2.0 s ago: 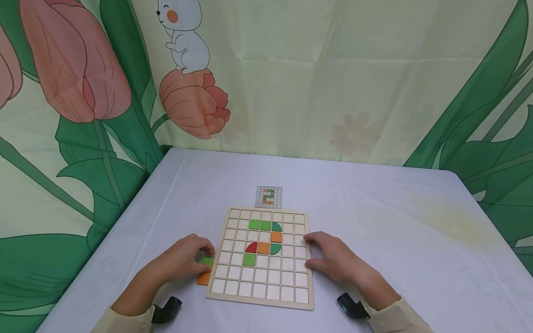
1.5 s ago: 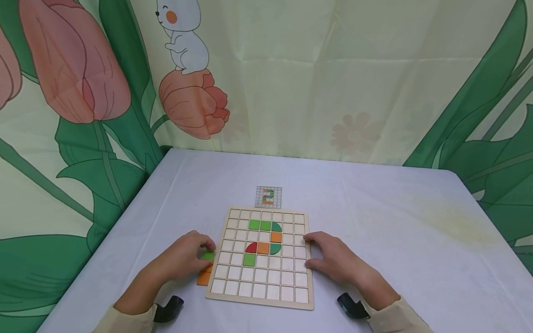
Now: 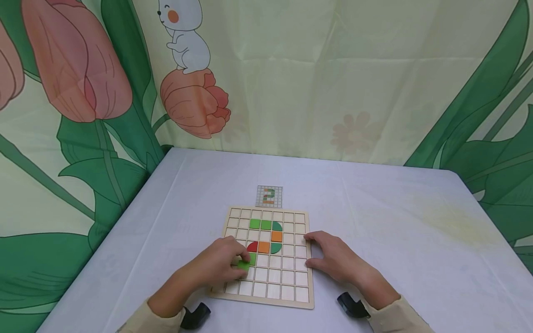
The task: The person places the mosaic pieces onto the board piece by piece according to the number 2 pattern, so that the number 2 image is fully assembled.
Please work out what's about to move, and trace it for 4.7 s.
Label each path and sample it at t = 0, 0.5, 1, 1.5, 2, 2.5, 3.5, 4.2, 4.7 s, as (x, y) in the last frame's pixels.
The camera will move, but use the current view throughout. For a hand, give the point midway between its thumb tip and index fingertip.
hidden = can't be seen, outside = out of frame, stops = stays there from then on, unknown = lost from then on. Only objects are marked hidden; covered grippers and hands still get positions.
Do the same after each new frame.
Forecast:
orange square tile: (208, 263) (208, 263) (208, 263) (208, 263) (208, 263) (208, 263) (210, 255) (212, 244) (211, 242)
orange square tile: (204, 279) (204, 279) (204, 279) (204, 279) (204, 279) (204, 279) (208, 265) (210, 255) (210, 254)
left hand: (250, 271) (255, 278) (252, 277) (245, 268) (225, 263) (216, 265) (214, 263) (216, 251) (213, 244)

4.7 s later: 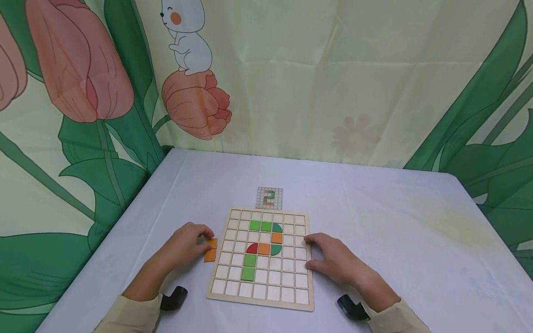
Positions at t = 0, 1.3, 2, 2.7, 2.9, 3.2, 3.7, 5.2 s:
orange square tile: (212, 243) (237, 246) (259, 265) (262, 272) stops
left hand: (213, 245) (237, 250) (261, 269) (263, 276) (263, 277) (264, 279) (266, 281) (213, 257)

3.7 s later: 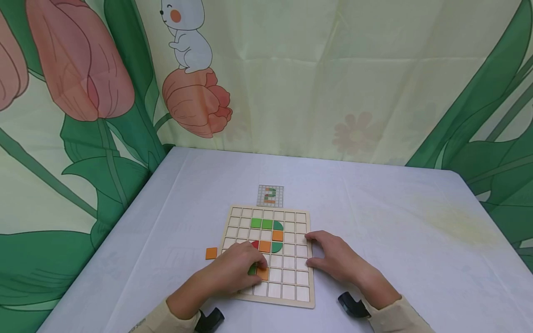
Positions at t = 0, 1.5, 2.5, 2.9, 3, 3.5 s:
orange square tile: (212, 253) (212, 253) (229, 252) (253, 263) (256, 265) hidden
left hand: (267, 278) (214, 255) (233, 257) (258, 267) (261, 268) unknown

